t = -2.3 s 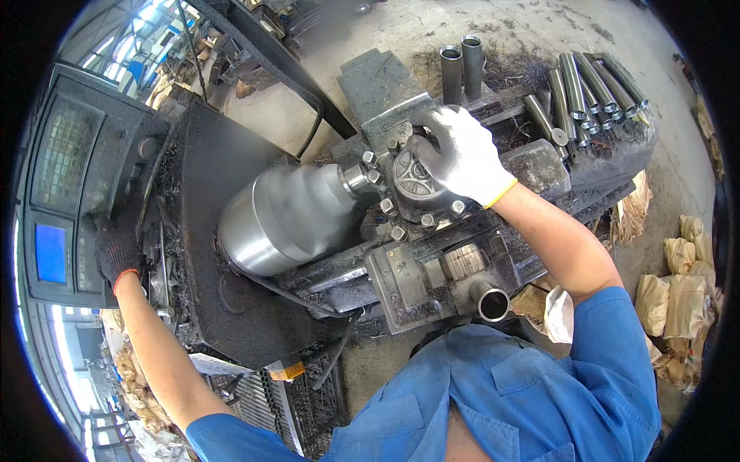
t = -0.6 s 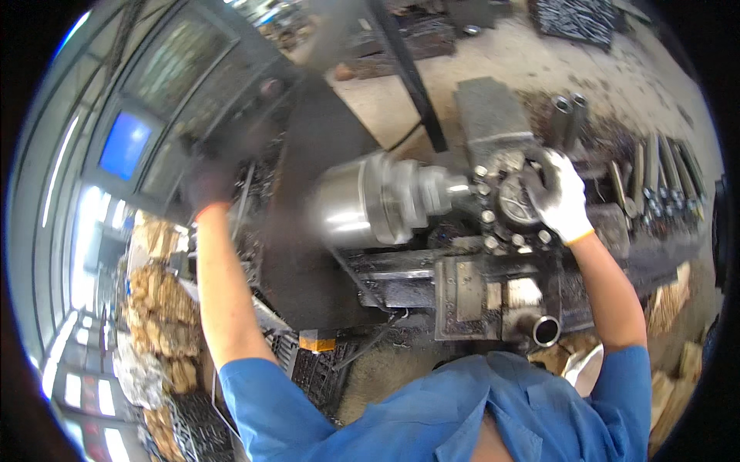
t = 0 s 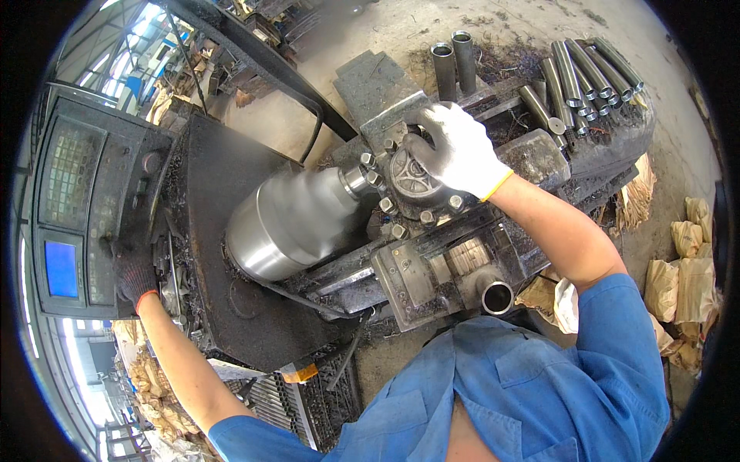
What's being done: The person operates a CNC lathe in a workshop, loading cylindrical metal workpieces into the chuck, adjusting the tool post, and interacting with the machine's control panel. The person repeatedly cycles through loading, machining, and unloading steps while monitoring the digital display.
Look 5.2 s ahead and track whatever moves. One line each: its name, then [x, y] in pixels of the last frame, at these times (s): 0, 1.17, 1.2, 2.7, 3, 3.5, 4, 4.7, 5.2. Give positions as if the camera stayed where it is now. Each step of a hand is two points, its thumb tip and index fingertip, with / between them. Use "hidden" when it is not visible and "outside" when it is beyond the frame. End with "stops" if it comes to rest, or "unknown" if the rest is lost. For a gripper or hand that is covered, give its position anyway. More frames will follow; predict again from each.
left hand: [135, 237]/[116, 238] [136, 237]/[124, 238] [137, 235]/[125, 237] [158, 211]/[143, 215] [154, 217]/[132, 219] [157, 220]/[131, 226] [153, 221]/[129, 233] [146, 225]/[130, 233] [148, 224]/[130, 233]
right hand: [409, 139]/[414, 122] [408, 135]/[415, 123] [409, 135]/[415, 122] [422, 129]/[420, 115] [411, 134]/[415, 122] stops

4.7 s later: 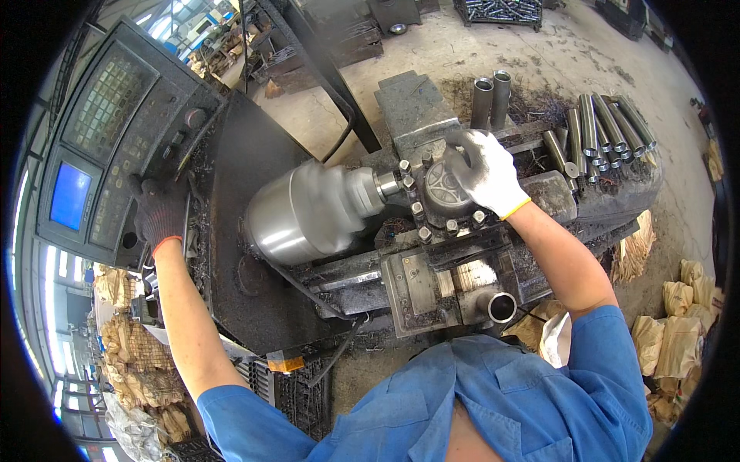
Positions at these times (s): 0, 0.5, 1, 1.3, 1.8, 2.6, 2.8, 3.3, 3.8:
left hand: [168, 179]/[150, 183] [171, 179]/[149, 183] [213, 276]/[194, 266] [222, 277]/[197, 267] stops
right hand: [447, 153]/[452, 141] [450, 151]/[453, 140] [462, 151]/[461, 136] [285, 154]/[263, 124] [125, 157]/[128, 137] [127, 116]/[135, 97] [129, 119]/[136, 100] [154, 108]/[161, 93] [155, 111]/[161, 96]

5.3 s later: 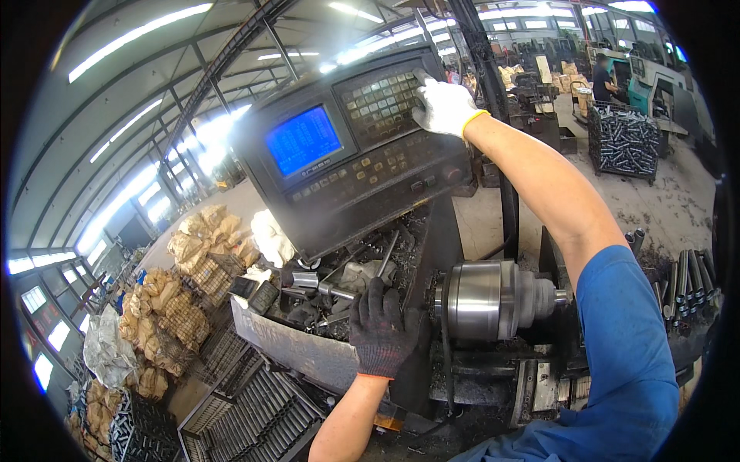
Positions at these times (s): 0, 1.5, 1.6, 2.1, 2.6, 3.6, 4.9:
left hand: [413, 310]/[392, 290] [418, 222]/[397, 194] [413, 204]/[388, 177] [395, 192]/[368, 176] [407, 201]/[380, 185] [391, 204]/[367, 189] [413, 180]/[391, 156]
right hand: [415, 110]/[424, 99] [607, 280]/[610, 275] [609, 279]/[611, 275] [609, 279]/[611, 277] [609, 279]/[612, 277] [608, 281]/[614, 281] [619, 293]/[621, 290]

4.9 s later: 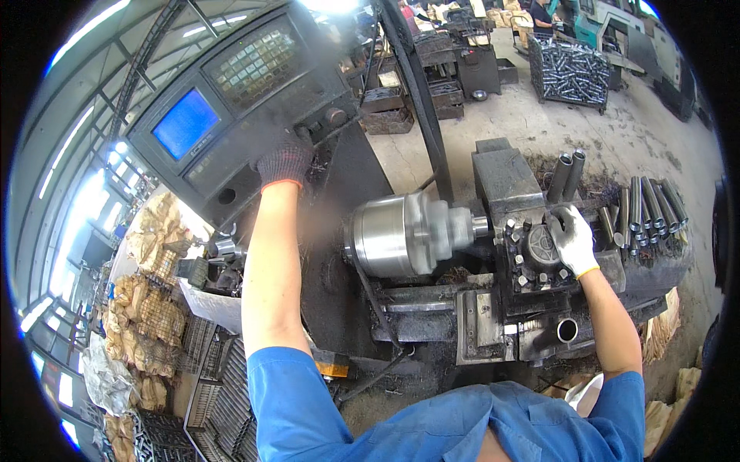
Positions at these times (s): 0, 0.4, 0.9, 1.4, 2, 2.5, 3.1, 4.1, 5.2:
left hand: [299, 131]/[276, 113] [285, 121]/[261, 112] [241, 170]/[219, 176] [247, 176]/[227, 177] [336, 114]/[316, 98] [337, 117]/[320, 97] [337, 113]/[316, 97] [336, 384]/[322, 381] [405, 361]/[396, 355]
right hand: [552, 217]/[555, 215] [551, 215]/[554, 212] [553, 215]/[553, 209] [553, 216]/[554, 210] [549, 217]/[552, 215] [552, 216]/[554, 214] [551, 216]/[553, 213] [545, 218]/[551, 214] [533, 220]/[543, 206]

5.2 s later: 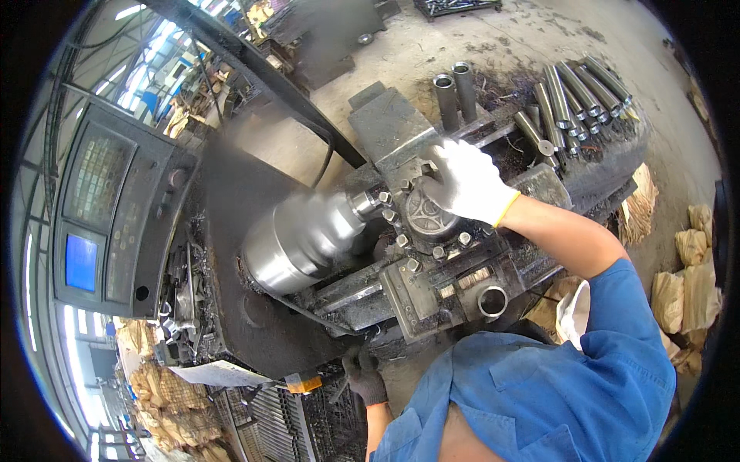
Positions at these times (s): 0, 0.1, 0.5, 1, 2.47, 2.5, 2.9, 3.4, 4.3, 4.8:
steel tube workpiece: [364, 203] [364, 203] [366, 205] [383, 196] [422, 337] [435, 333] [484, 310] stops
steel tube workpiece: [489, 301] [489, 301] [489, 301] [489, 301] [542, 261] [549, 254] [389, 118] [392, 183] [362, 205] [359, 213]
left hand: [365, 352]/[355, 348] [372, 338]/[356, 331] [371, 262]/[346, 231] [371, 212]/[354, 187] [457, 331]/[450, 309] [466, 333]/[461, 310] [505, 314]/[498, 285] [392, 358]/[381, 349] [308, 399]/[314, 387] [314, 396]/[318, 387]
right hand: [417, 178]/[426, 156] [406, 175]/[408, 143] [371, 195]/[370, 191] [402, 190]/[397, 194] [565, 274]/[564, 229] [601, 258]/[593, 199] [449, 124]/[428, 89] [430, 174]/[426, 163] [362, 201]/[370, 203] [362, 197]/[368, 195]

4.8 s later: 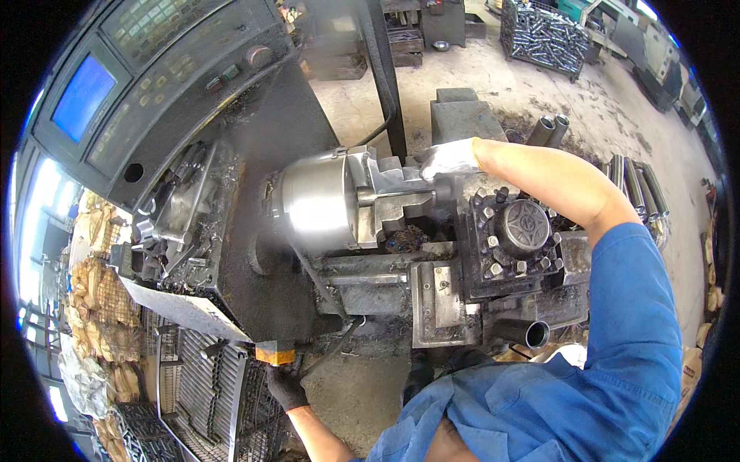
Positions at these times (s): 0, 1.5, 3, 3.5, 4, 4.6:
steel tube workpiece: [421, 196] [439, 188] stops
right hand: [427, 183]/[431, 184] [509, 187]/[512, 179] stops

